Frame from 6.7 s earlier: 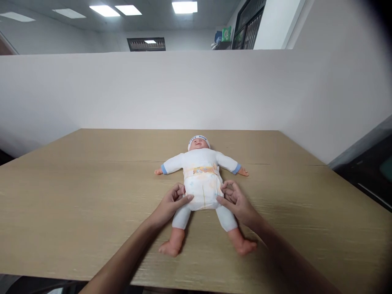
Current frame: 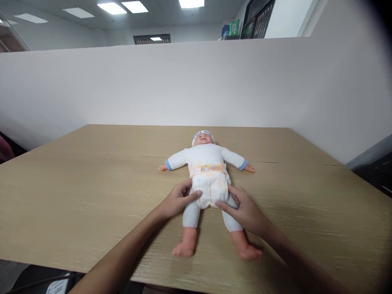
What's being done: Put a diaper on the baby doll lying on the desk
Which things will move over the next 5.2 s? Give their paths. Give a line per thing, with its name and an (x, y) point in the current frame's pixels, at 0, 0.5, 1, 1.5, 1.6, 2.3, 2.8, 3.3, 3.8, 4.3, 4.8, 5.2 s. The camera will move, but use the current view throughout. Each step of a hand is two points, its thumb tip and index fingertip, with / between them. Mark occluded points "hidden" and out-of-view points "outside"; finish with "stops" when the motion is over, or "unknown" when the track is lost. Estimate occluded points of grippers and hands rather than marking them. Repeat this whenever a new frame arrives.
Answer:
left hand: (202, 191)/(206, 184) (200, 189)/(206, 185) (203, 215)/(206, 186) (201, 208)/(202, 203) (202, 207)/(205, 200) (204, 219)/(207, 199) (202, 214)/(202, 206) (205, 220)/(208, 200) (201, 215)/(207, 203) (201, 212)/(205, 206) (203, 205)/(204, 205) (207, 218)/(207, 198)
right hand: (217, 201)/(217, 194) (218, 203)/(225, 206) (217, 210)/(230, 210) (218, 209)/(229, 208) (219, 208)/(229, 207) (217, 215)/(223, 207) (220, 213)/(226, 209) (219, 212)/(228, 210) (218, 216)/(218, 205) (219, 209)/(226, 211) (220, 206)/(224, 208) (219, 216)/(222, 207)

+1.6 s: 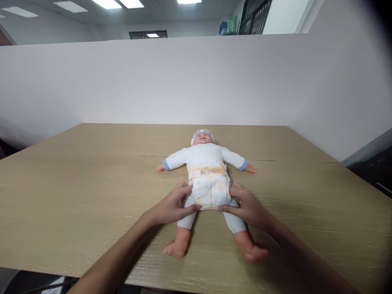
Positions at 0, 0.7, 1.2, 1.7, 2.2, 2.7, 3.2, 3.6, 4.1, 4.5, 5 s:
left hand: (200, 207)/(203, 199) (203, 219)/(205, 199) (200, 214)/(201, 206) (204, 220)/(207, 200) (199, 215)/(205, 202) (200, 212)/(203, 206) (201, 205)/(202, 204) (206, 217)/(206, 198) (196, 217)/(204, 201) (202, 216)/(205, 201) (195, 195)/(198, 200)
right hand: (217, 207)/(228, 206) (215, 215)/(221, 206) (218, 213)/(225, 208) (218, 212)/(226, 209) (217, 215)/(217, 205) (218, 208)/(225, 210) (219, 205)/(223, 207) (218, 215)/(221, 206) (220, 216)/(224, 208) (222, 215)/(224, 207) (217, 208)/(219, 206)

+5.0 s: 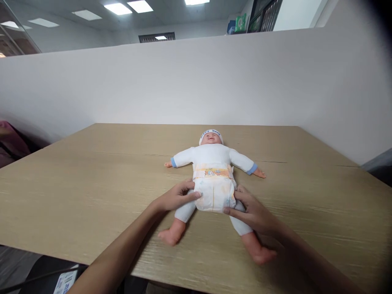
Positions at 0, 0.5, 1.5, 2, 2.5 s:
left hand: (201, 194)/(203, 199) (200, 192)/(200, 196) (197, 183)/(194, 187) (181, 167)/(183, 170) (189, 162)/(182, 157)
right hand: (223, 208)/(225, 206) (223, 209)/(226, 205) (233, 188)/(231, 192) (248, 177)/(249, 182) (239, 166)/(239, 158)

